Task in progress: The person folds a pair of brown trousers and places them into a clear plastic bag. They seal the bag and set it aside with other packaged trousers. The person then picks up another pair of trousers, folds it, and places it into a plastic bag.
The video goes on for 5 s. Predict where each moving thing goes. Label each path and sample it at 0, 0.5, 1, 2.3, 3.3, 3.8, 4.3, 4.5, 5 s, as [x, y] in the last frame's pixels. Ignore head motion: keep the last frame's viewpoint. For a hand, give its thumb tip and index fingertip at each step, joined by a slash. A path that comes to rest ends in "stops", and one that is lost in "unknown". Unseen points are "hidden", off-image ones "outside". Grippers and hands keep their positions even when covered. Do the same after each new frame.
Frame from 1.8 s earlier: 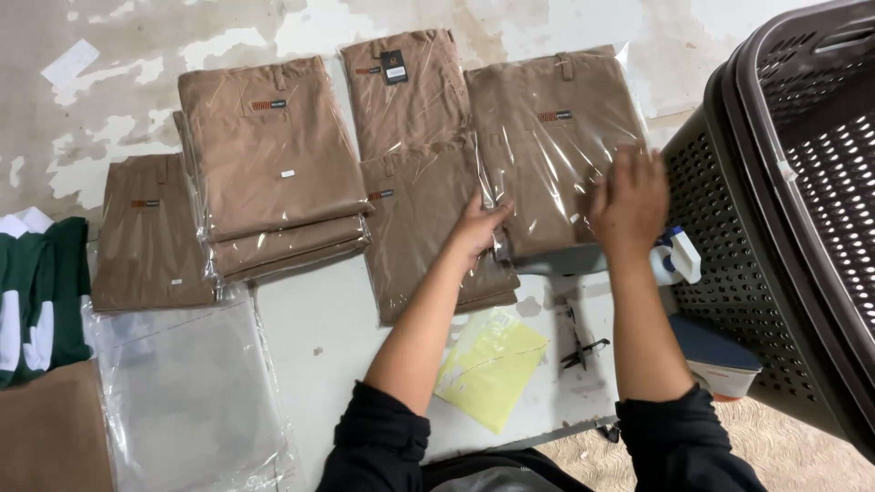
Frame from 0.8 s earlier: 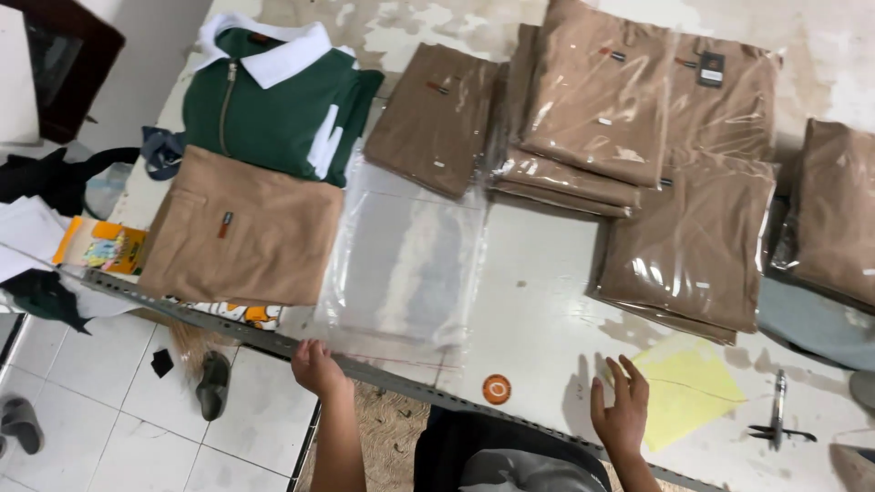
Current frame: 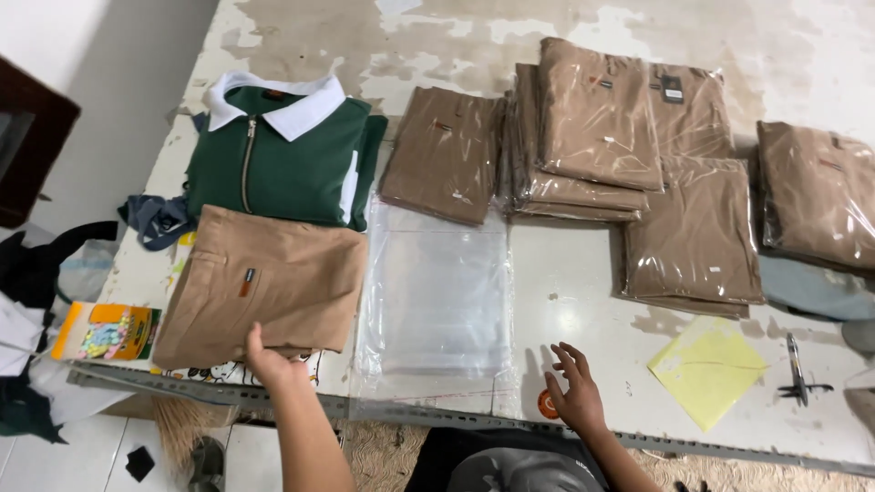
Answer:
folded brown trousers: [267, 290] [218, 319] [477, 355] [565, 348] [583, 347] [572, 345] [570, 342] [566, 348] [580, 345]
left hand: [254, 323]/[247, 324] [223, 358]/[180, 349] [439, 388]/[427, 344] [539, 314]/[505, 304] [551, 284]/[550, 272] [549, 273]/[542, 272] [536, 274]/[516, 271] [534, 277]/[515, 264] [535, 282]/[534, 272]
right hand: [547, 376]/[552, 348] [564, 376]/[565, 352] [634, 358]/[572, 338] [621, 309]/[632, 309] [649, 313]/[642, 305] [637, 286]/[629, 282] [627, 307]/[651, 301] [619, 306]/[628, 313] [642, 315]/[632, 306]

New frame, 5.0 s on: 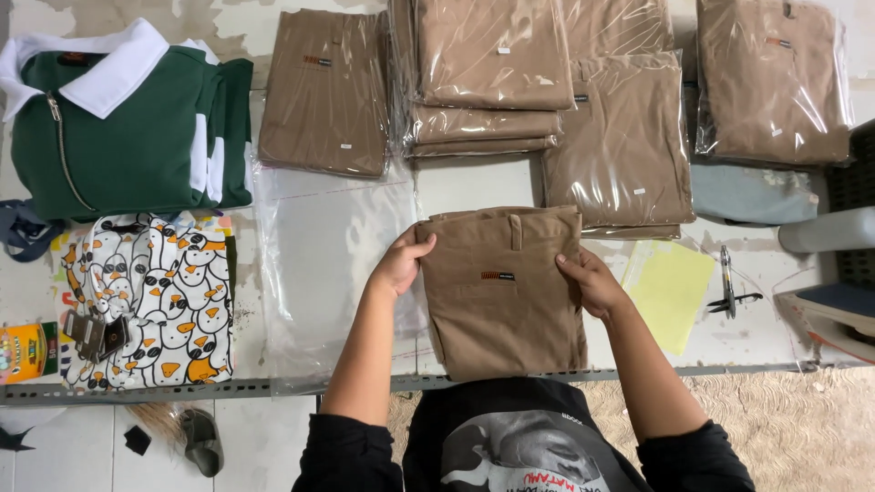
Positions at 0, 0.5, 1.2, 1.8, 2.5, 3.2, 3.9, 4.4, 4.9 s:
folded brown trousers: [502, 291] [466, 285] [479, 286] [476, 276] [515, 327] [582, 311] [563, 308] stops
clear plastic bag: hidden hidden hidden hidden hidden hidden [348, 277] [342, 284] [331, 331]
left hand: [436, 236]/[438, 224] [382, 271]/[378, 270] [390, 276]/[384, 277] [395, 273]/[389, 271] [402, 297]/[369, 255] [464, 319]/[473, 313] [372, 356]/[367, 353] [352, 332]/[350, 329] [344, 338]/[342, 313]
right hand: [555, 255]/[548, 245] [481, 287]/[497, 240] [427, 351]/[425, 324] [506, 336]/[544, 331] [633, 335]/[610, 315] [697, 341]/[679, 331] [482, 374]/[473, 362] [395, 345]/[389, 336] [353, 421]/[356, 424]

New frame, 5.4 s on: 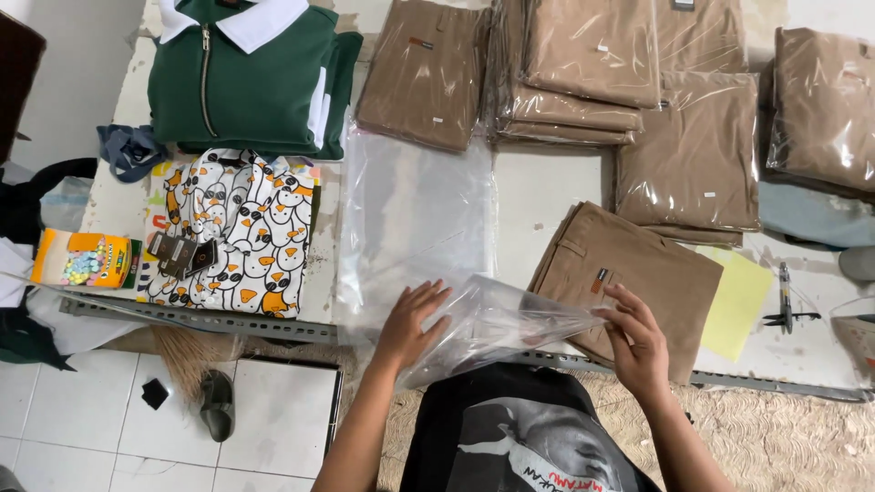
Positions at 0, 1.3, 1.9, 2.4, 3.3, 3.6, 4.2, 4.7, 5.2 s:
folded brown trousers: [629, 280] [629, 280] [629, 280] [629, 280] [629, 280] [629, 280] [629, 296] [655, 311] [767, 367]
clear plastic bag: [499, 325] [639, 313] [550, 293] [428, 238] [564, 272] [573, 257] [562, 249] [579, 243] [585, 242]
left hand: [452, 318]/[454, 288] [632, 372]/[605, 315] [504, 288]/[499, 282] [364, 242]/[339, 251] [456, 246]/[429, 214] [573, 309]/[577, 291] [558, 282]/[560, 284] [576, 261]/[573, 249] [653, 311]/[620, 261]
right hand: [607, 321]/[594, 313] [719, 304]/[720, 294] [608, 261]/[634, 215] [516, 262]/[520, 261] [609, 277]/[606, 277] [637, 259]/[605, 263] [644, 258]/[662, 239] [682, 288]/[671, 267] [812, 381]/[783, 356]

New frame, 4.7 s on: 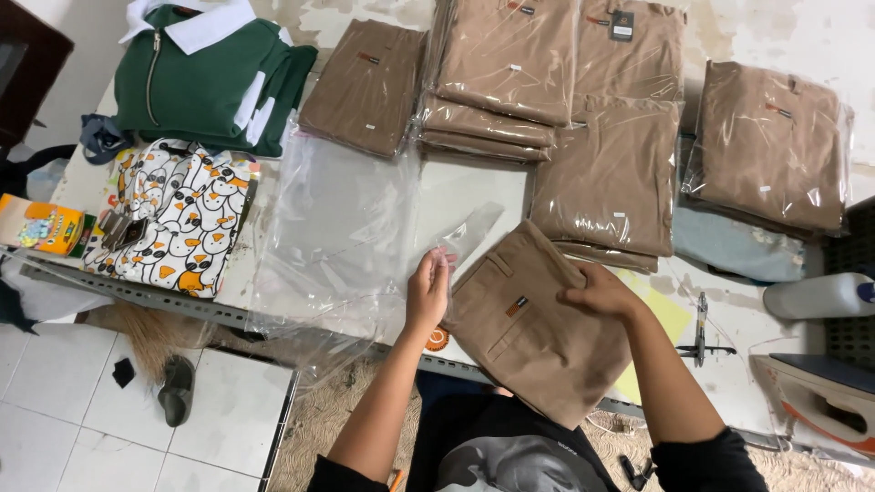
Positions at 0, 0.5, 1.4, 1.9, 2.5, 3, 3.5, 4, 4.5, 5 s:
folded brown trousers: [540, 324] [640, 389] [621, 375] [622, 420] [614, 433] [635, 445] [624, 431] [626, 427] [620, 416] [633, 425]
clear plastic bag: [458, 246] [478, 249] [479, 250] [485, 246] [481, 249] [476, 244] [477, 251] [420, 255] [458, 279] [472, 263]
left hand: [441, 260]/[447, 250] [537, 323]/[515, 272] [525, 358]/[530, 335] [541, 427]/[577, 375] [507, 334]/[502, 301] [505, 302]/[502, 293] [475, 274]/[484, 266] [357, 307]/[360, 305] [505, 366]/[500, 369] [507, 325]/[503, 305]
right hand: [556, 300]/[557, 280] [671, 407]/[650, 379] [644, 353]/[656, 332] [645, 453]/[600, 424] [635, 462]/[611, 431] [654, 474]/[644, 439] [659, 462]/[633, 424] [638, 452]/[633, 422] [637, 442]/[631, 414] [663, 459]/[643, 442]

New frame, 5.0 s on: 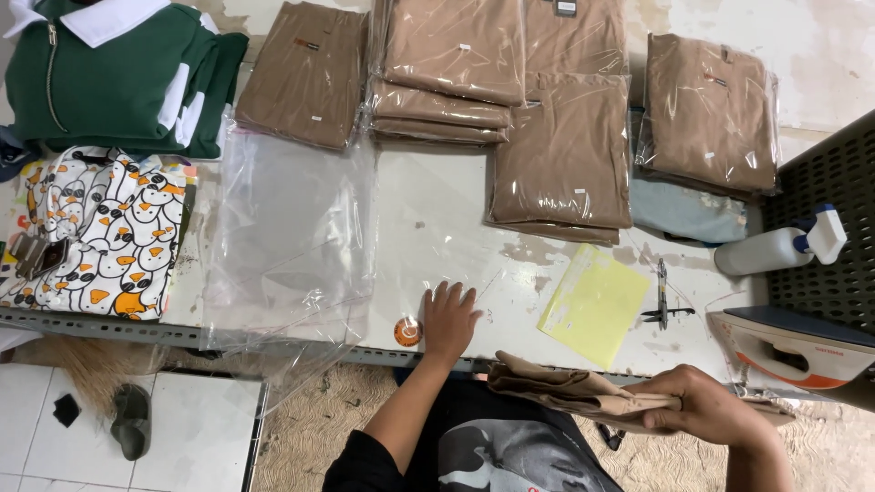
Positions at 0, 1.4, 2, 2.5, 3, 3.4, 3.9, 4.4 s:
folded brown trousers: [608, 395] [528, 333] [531, 326] [541, 295] [547, 306] stops
clear plastic bag: [437, 253] [444, 233] [434, 236] [434, 243] [437, 242] [431, 250] stops
left hand: [478, 311]/[472, 291] [466, 310]/[476, 289] [449, 332]/[436, 305] [442, 329]/[438, 322] [448, 330]/[438, 327] [433, 331]/[433, 333] [437, 327]/[431, 332] [441, 329]/[433, 329]
right hand: [639, 425]/[619, 410] [498, 279]/[514, 276] [506, 265]/[527, 270] [487, 313]/[507, 277] [493, 345]/[483, 333] [500, 338]/[486, 322] [480, 340]/[466, 312] [502, 338]/[486, 303]

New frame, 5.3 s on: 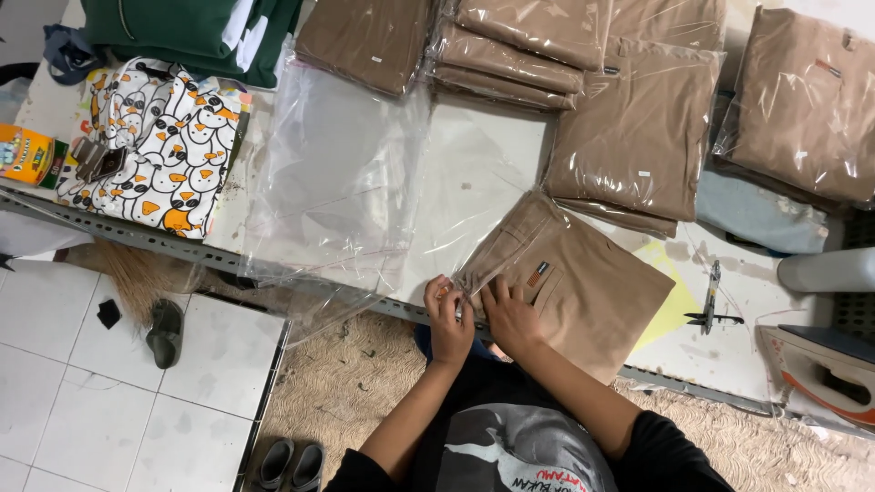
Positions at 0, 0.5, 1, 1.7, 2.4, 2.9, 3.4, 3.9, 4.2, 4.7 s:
folded brown trousers: [567, 284] [565, 285] [562, 284] [563, 286] [543, 294] [529, 285] [527, 288] [507, 264] [521, 307] [505, 303]
left hand: [461, 299]/[461, 297] [453, 299]/[453, 300] [456, 300]/[456, 301] [463, 291]/[454, 293] [459, 270]/[453, 271] [442, 240]/[439, 250] [477, 282]/[462, 276] [428, 241]/[429, 239] [446, 279]/[455, 286] [435, 278]/[443, 272]
right hand: [496, 312]/[484, 282] [475, 319]/[469, 300] [474, 315]/[476, 302] [508, 344]/[501, 303] [558, 286]/[577, 265] [580, 272]/[574, 262] [576, 268]/[572, 258] [576, 229]/[572, 204] [571, 258]/[578, 250] [540, 197]/[535, 219]

